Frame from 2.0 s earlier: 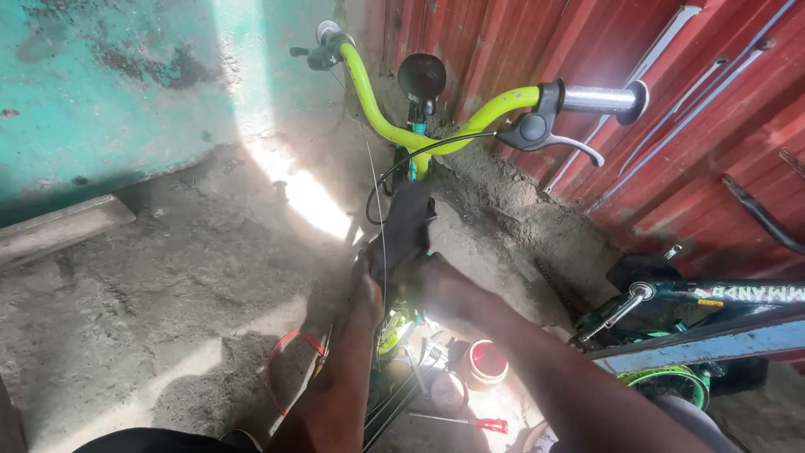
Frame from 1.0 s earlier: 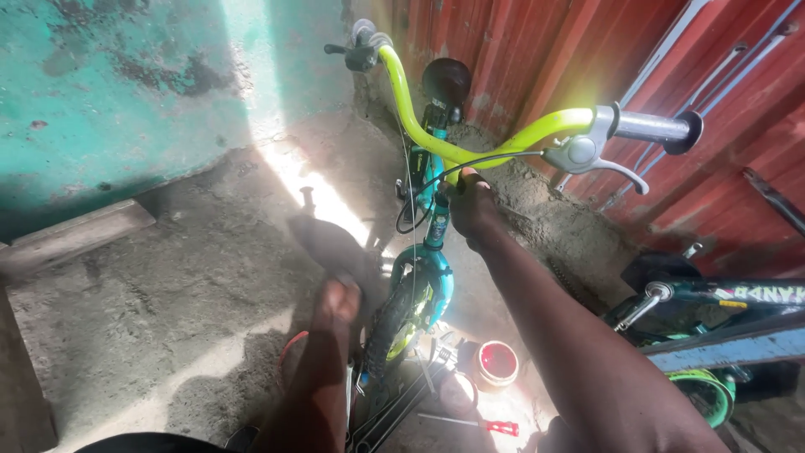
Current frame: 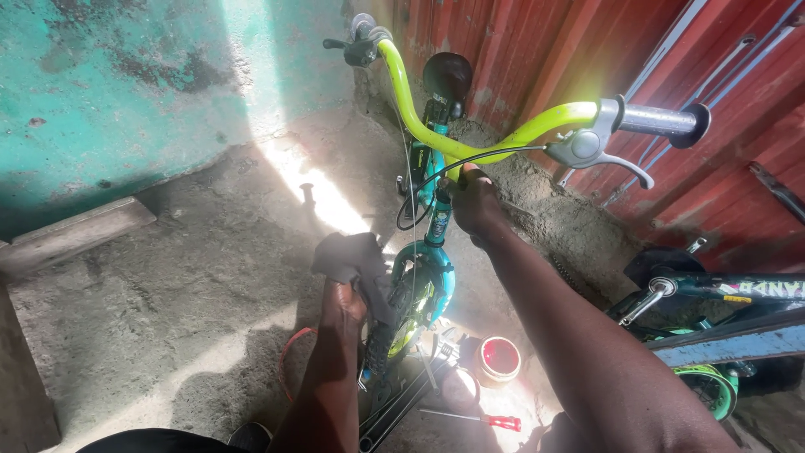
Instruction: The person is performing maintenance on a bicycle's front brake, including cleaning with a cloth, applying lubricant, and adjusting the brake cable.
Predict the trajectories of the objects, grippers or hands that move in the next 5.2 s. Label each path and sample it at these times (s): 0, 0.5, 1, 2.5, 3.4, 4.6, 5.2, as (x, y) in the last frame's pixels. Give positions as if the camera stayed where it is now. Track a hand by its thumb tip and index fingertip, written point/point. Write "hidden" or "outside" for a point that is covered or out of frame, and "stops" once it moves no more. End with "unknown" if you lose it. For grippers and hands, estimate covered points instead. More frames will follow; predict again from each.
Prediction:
dark cleaning cloth: (352, 262) (357, 266) (410, 227) (426, 245) (408, 240) (409, 244) (422, 250)
left hand: (375, 270)/(377, 259) (356, 273)/(341, 270) (414, 235)/(417, 227) (428, 256)/(425, 241) (424, 222)/(423, 229) (413, 237)/(423, 236) (442, 252)/(424, 232)
right hand: (452, 179)/(453, 179) (446, 179)/(447, 177) (447, 179)/(447, 180) (439, 181)/(438, 184) (441, 182)/(442, 185) (448, 184)/(447, 181) (437, 183)/(437, 186)

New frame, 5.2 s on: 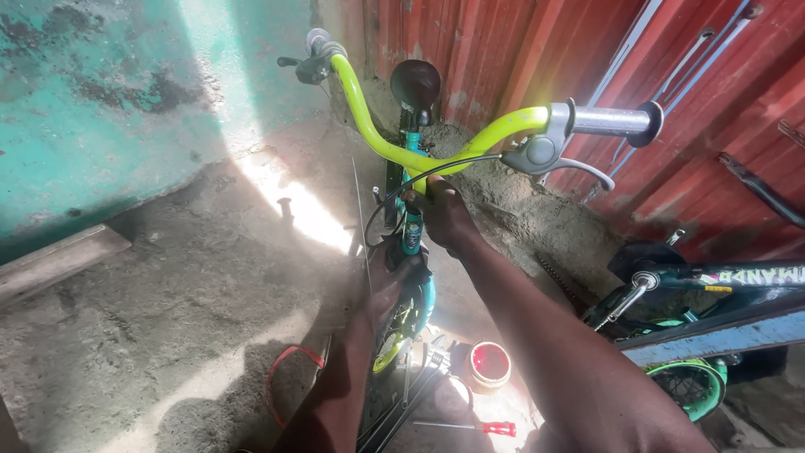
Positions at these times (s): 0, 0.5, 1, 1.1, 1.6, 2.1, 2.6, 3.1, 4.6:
dark cleaning cloth: (402, 260) (384, 259) (410, 260) (408, 258) (355, 290) (380, 248) (380, 255) (385, 245) (384, 243)
left hand: (423, 261)/(404, 242) (393, 255)/(386, 250) (423, 254)/(405, 225) (428, 262)/(412, 238) (381, 271)/(385, 257) (403, 243)/(401, 242) (376, 266)/(375, 257) (378, 259)/(381, 250) (387, 248)/(389, 224)

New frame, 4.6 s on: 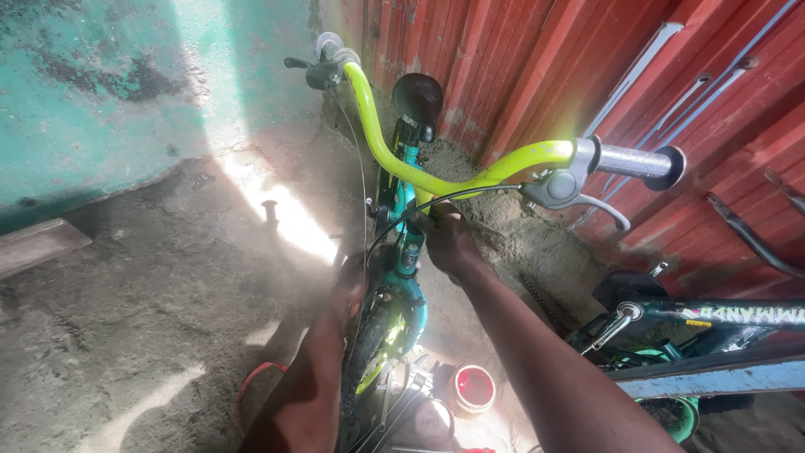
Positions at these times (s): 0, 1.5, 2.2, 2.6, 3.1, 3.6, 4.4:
dark cleaning cloth: (377, 262) (368, 272) (374, 263) (349, 290) (363, 279) (369, 269) (381, 258)
left hand: (381, 268)/(383, 241) (398, 296)/(412, 296) (395, 303)/(408, 304) (390, 304)/(403, 304) (384, 306)/(397, 306) (380, 309)/(392, 309) (391, 275)/(402, 280)

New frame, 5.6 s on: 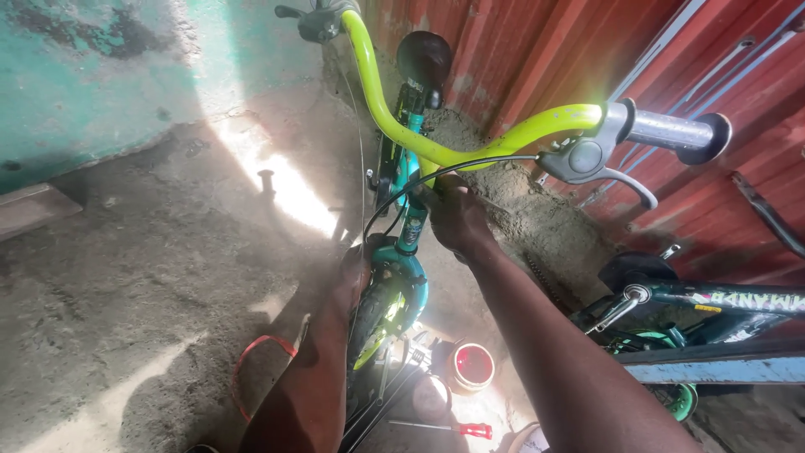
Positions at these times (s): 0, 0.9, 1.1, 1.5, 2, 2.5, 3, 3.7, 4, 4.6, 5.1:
small teal bicycle with lime handlebars: (411, 228) (412, 230) (412, 233) (415, 230) (420, 229) (413, 230) (414, 223) (434, 217) (435, 219) (437, 216) (438, 212)
dark cleaning cloth: (371, 248) (382, 241) (359, 264) (357, 272) (390, 237) (355, 271) (359, 284) (364, 278) (363, 279) (354, 269) (354, 276)
left hand: (395, 237)/(404, 244) (396, 237)/(402, 235) (389, 243)/(398, 252) (380, 253)/(389, 256) (391, 232)/(399, 235) (381, 267)/(387, 271) (364, 276)/(370, 279) (376, 267)/(374, 278) (377, 267)/(372, 285) (351, 262)/(351, 269) (365, 290)/(352, 301)
right hand: (425, 190)/(427, 197) (426, 191)/(427, 196) (424, 194)/(424, 198) (427, 191)/(423, 197) (433, 191)/(431, 194) (428, 187)/(426, 192) (417, 181)/(412, 180) (446, 167)/(443, 177) (445, 171)/(448, 184) (434, 181)/(453, 182) (475, 224)/(461, 206)

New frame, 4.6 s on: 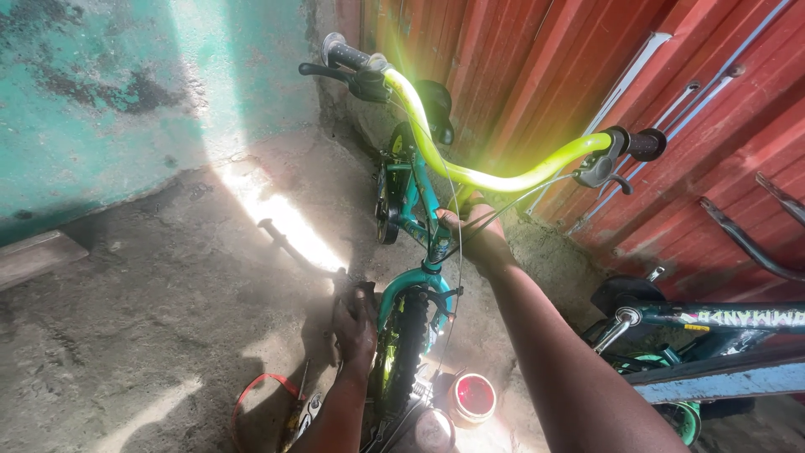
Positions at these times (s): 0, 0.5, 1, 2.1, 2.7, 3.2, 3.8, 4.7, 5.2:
small teal bicycle with lime handlebars: (439, 244) (440, 232) (424, 231) stops
dark cleaning cloth: (357, 299) (356, 308) (349, 363) stops
left hand: (358, 291)/(357, 298) (370, 319)/(356, 330) (375, 331)/(361, 331) (387, 337)/(378, 305) (313, 326)/(318, 309) (303, 355)/(309, 323) outside outside outside
right hand: (436, 212)/(453, 212) (475, 249)/(461, 233) (496, 288)/(481, 279) (449, 282)/(429, 267) (385, 311)/(383, 276) (345, 328)/(344, 296) outside outside outside

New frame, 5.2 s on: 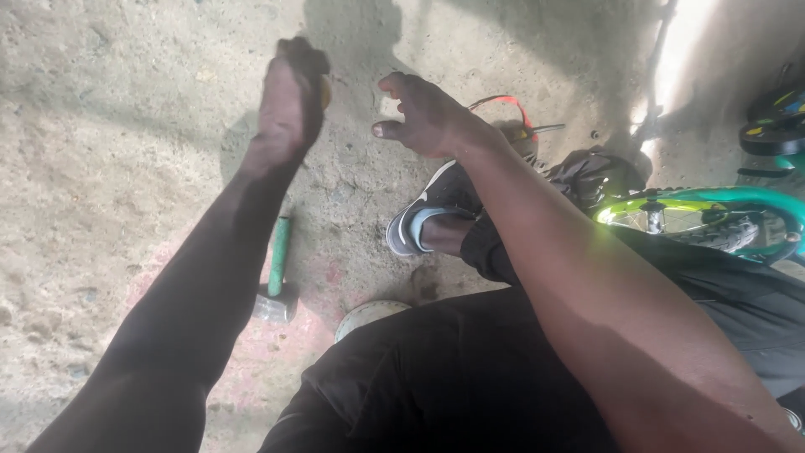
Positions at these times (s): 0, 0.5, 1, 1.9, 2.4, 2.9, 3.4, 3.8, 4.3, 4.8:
yellow oil bottle with red cap: (322, 92) (621, 185) outside outside outside outside outside outside outside outside
left hand: (312, 63)/(326, 65) outside outside outside outside outside outside outside outside outside
right hand: (383, 131)/(387, 85) (696, 78)/outside outside outside outside outside outside outside outside unknown

